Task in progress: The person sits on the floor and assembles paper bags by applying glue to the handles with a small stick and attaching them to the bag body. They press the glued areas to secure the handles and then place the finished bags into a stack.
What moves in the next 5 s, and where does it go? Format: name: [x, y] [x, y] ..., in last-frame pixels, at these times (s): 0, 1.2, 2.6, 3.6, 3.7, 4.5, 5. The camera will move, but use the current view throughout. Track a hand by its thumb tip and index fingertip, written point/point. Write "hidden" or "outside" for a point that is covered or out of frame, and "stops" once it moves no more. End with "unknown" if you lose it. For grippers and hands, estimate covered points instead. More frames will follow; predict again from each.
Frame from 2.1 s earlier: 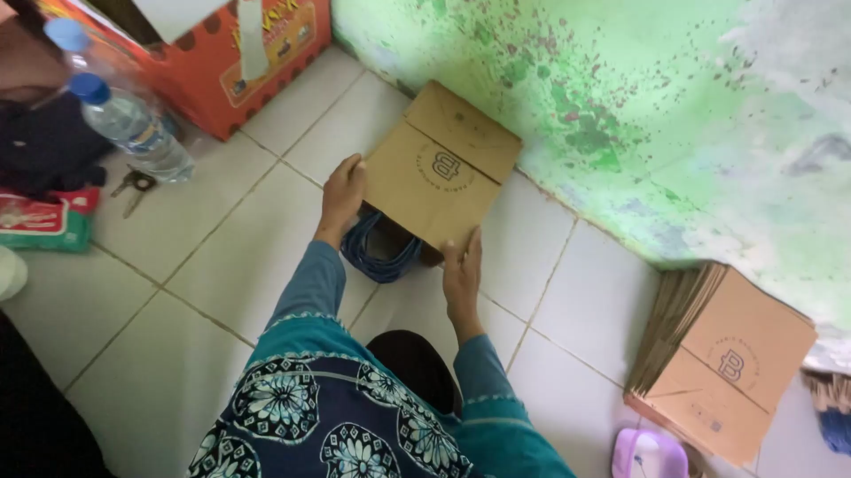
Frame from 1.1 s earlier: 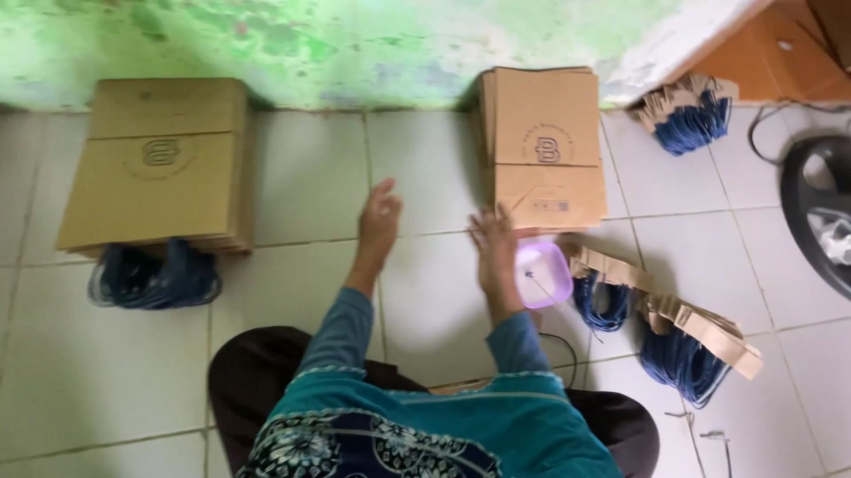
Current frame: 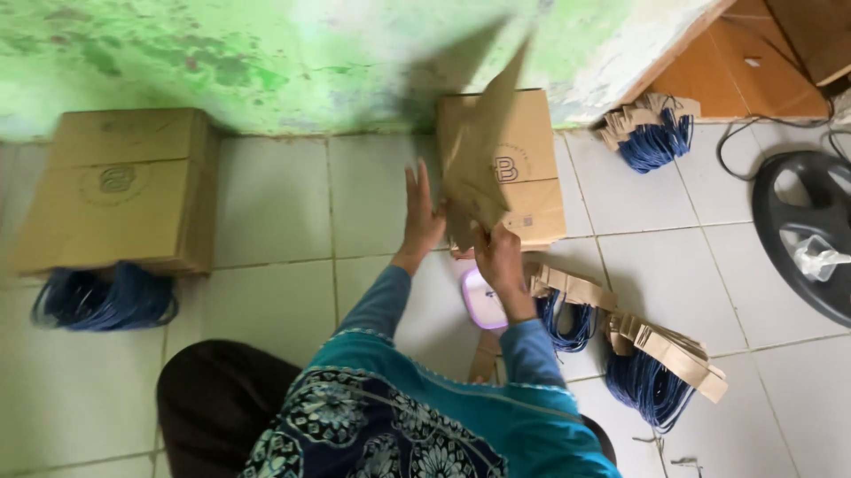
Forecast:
flat brown paper bag without handles: [481, 146] [371, 290] [374, 292] [366, 295] stops
left hand: [444, 202]/[419, 160] [357, 276]/[349, 251] [332, 244]/[308, 230] [373, 271]/[369, 247] [374, 272]/[369, 246] [375, 278]/[372, 254] [377, 280]/[370, 256]
right hand: [476, 223]/[483, 234] [368, 286]/[372, 270] [371, 271]/[371, 249] [376, 260]/[378, 243] [376, 257]/[379, 240] [393, 231]/[400, 220] [376, 264]/[382, 252]

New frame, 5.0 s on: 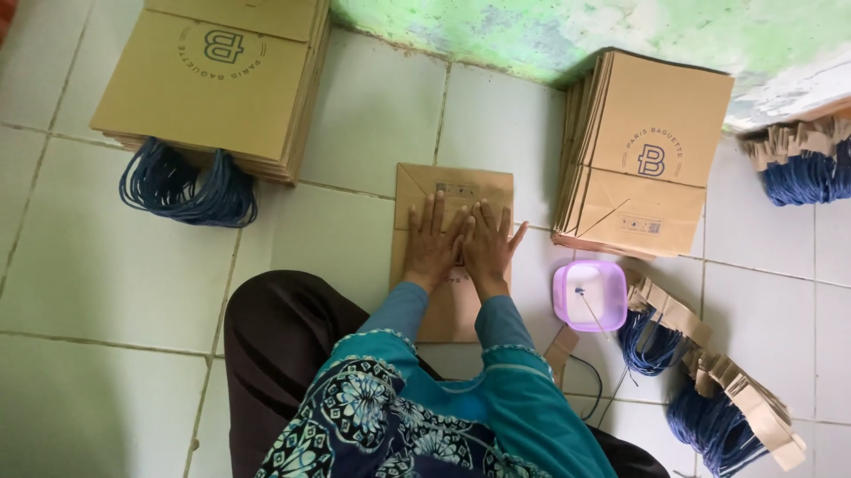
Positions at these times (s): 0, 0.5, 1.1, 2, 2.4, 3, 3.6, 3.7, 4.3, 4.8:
blue cord handle with paper strip: hidden hidden hidden hidden hidden hidden [658, 330] [572, 335] [481, 317] [456, 300]
left hand: [467, 236]/[468, 207] [461, 243]/[460, 213] [444, 323]/[441, 286] [537, 382]/[545, 349] [586, 358]/[587, 348] [629, 294]/[647, 281] [638, 389]/[639, 317] [581, 401]/[568, 335] [462, 301]/[489, 289] [459, 297]/[488, 299]
right hand: [471, 218]/[476, 205] [458, 266]/[465, 243] [452, 302]/[464, 272] [568, 357]/[570, 349] [630, 363]/[633, 360] [648, 356]/[661, 351] [671, 388]/[663, 387] [594, 396]/[588, 396] [469, 391]/[471, 378] [591, 311]/[595, 313]

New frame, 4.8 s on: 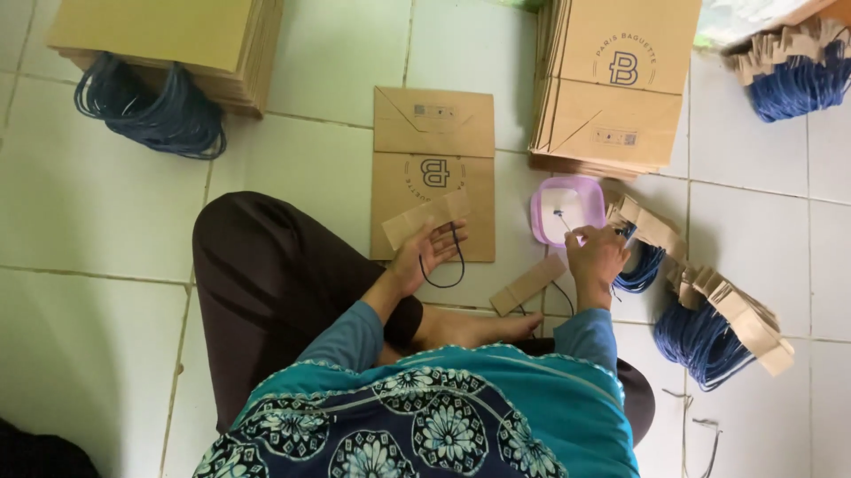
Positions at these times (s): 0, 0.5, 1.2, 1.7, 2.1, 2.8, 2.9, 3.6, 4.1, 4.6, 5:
blue cord handle with paper strip: [427, 220] [429, 220] [445, 224] [447, 229] stops
small glue stick: [568, 227] [572, 222] [451, 239] [441, 248] [488, 236] [478, 238] [447, 249] [459, 242] [454, 248] [462, 249] [502, 235]
left hand: [428, 216]/[459, 220] [446, 228]/[464, 222] [465, 248]/[473, 225] [467, 254]/[480, 236] [463, 262]/[479, 229] [461, 262]/[479, 232] [465, 259]/[482, 235] [465, 260]/[479, 233] [461, 260]/[478, 242] [460, 264]/[475, 230] [458, 264]/[476, 227]
right hand: [571, 235]/[575, 238] [584, 231]/[583, 230] [461, 253]/[464, 254] [448, 257]/[449, 255] [489, 249]/[493, 248] [479, 252]/[485, 251] [453, 259]/[453, 257] [466, 252]/[469, 252] [462, 254]/[465, 255] [464, 263]/[466, 258] [507, 253]/[511, 251]

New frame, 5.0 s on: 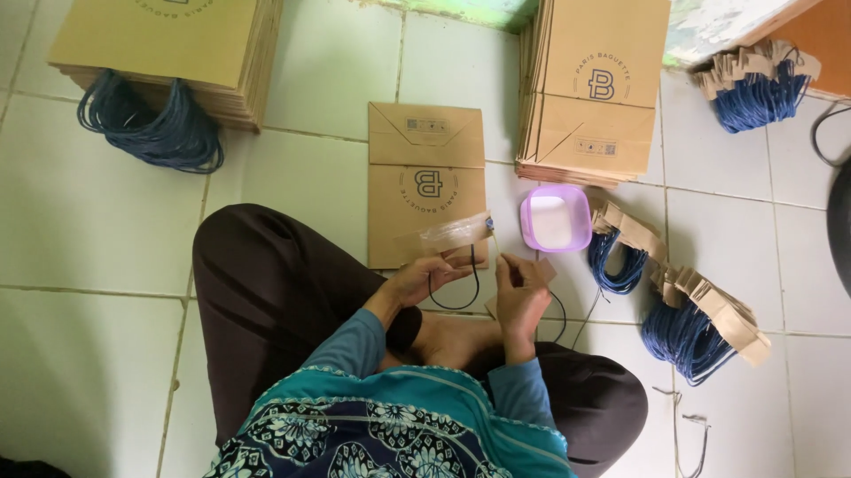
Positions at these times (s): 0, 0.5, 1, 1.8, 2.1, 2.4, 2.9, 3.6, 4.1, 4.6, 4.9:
blue cord handle with paper strip: [445, 239] [445, 239] [443, 235] [428, 232] [428, 233] [431, 232] [432, 233] [445, 235] stops
small glue stick: [496, 242] [491, 245] [482, 248] [553, 238] [550, 238] [550, 239] [561, 238] [476, 248] [460, 250] [460, 254] [482, 251]
left hand: [454, 272]/[470, 235] [450, 272]/[468, 236] [450, 268]/[468, 229] [440, 249]/[460, 230] [441, 251]/[460, 232] [442, 249]/[463, 235] [444, 260]/[464, 239] [446, 270]/[467, 237] stops
right hand: [500, 260]/[505, 257] [496, 263]/[499, 260] [487, 267]/[489, 262] [558, 241]/[563, 234] [557, 245]/[570, 228] [557, 245]/[570, 229] [574, 247]/[584, 233] [490, 262]/[489, 256] [481, 262]/[481, 260] [477, 271]/[475, 265] [488, 270]/[489, 265]

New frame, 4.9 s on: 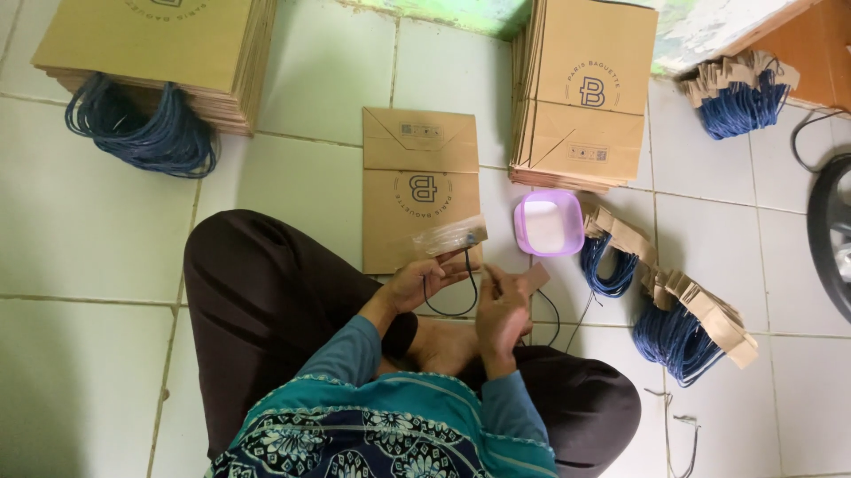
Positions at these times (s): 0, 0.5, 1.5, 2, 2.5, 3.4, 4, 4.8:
small glue stick: [479, 256] [504, 252] [469, 254] [463, 257] [445, 261] [434, 261] [462, 258] [435, 254]
left hand: [443, 274]/[469, 243] [442, 273]/[471, 248] [444, 273]/[470, 247] [447, 278]/[472, 246] [452, 277]/[471, 246] [458, 269]/[473, 247] [452, 275]/[468, 248] [458, 274]/[463, 270]
right hand: [485, 276]/[486, 270] [510, 267]/[512, 261] [479, 269]/[484, 268] [473, 270]/[474, 266] [456, 274]/[453, 268] [446, 274]/[445, 266] [475, 275]/[473, 269] [446, 266]/[446, 261]

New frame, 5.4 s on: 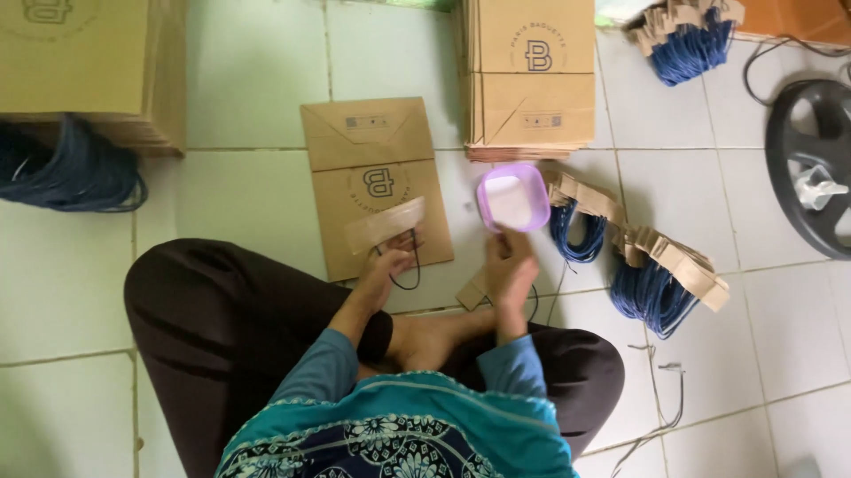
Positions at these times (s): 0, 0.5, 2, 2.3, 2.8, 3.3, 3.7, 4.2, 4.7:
blue cord handle with paper strip: [386, 227] [393, 227] [405, 231] [404, 231] [404, 232] [401, 234] [397, 233] [396, 234] [403, 231]
small glue stick: [484, 223] [509, 218] [375, 257] [400, 245] [400, 244] [395, 253] [384, 261] [386, 262] [398, 258]
left hand: [416, 250]/[413, 231] [415, 257]/[422, 228] [421, 257]/[424, 243] [430, 250]/[431, 244] [429, 246]/[438, 243] [420, 252]/[436, 248] [422, 249]/[430, 242] [423, 252]/[428, 244] [420, 251]/[430, 229]
right hand: [494, 239]/[496, 228] [514, 222]/[514, 218] [387, 264]/[389, 259] [415, 258]/[415, 254] [412, 259]/[410, 251] [408, 264]/[407, 258] [396, 271]/[395, 264] [400, 272]/[398, 266] [416, 269]/[413, 261]

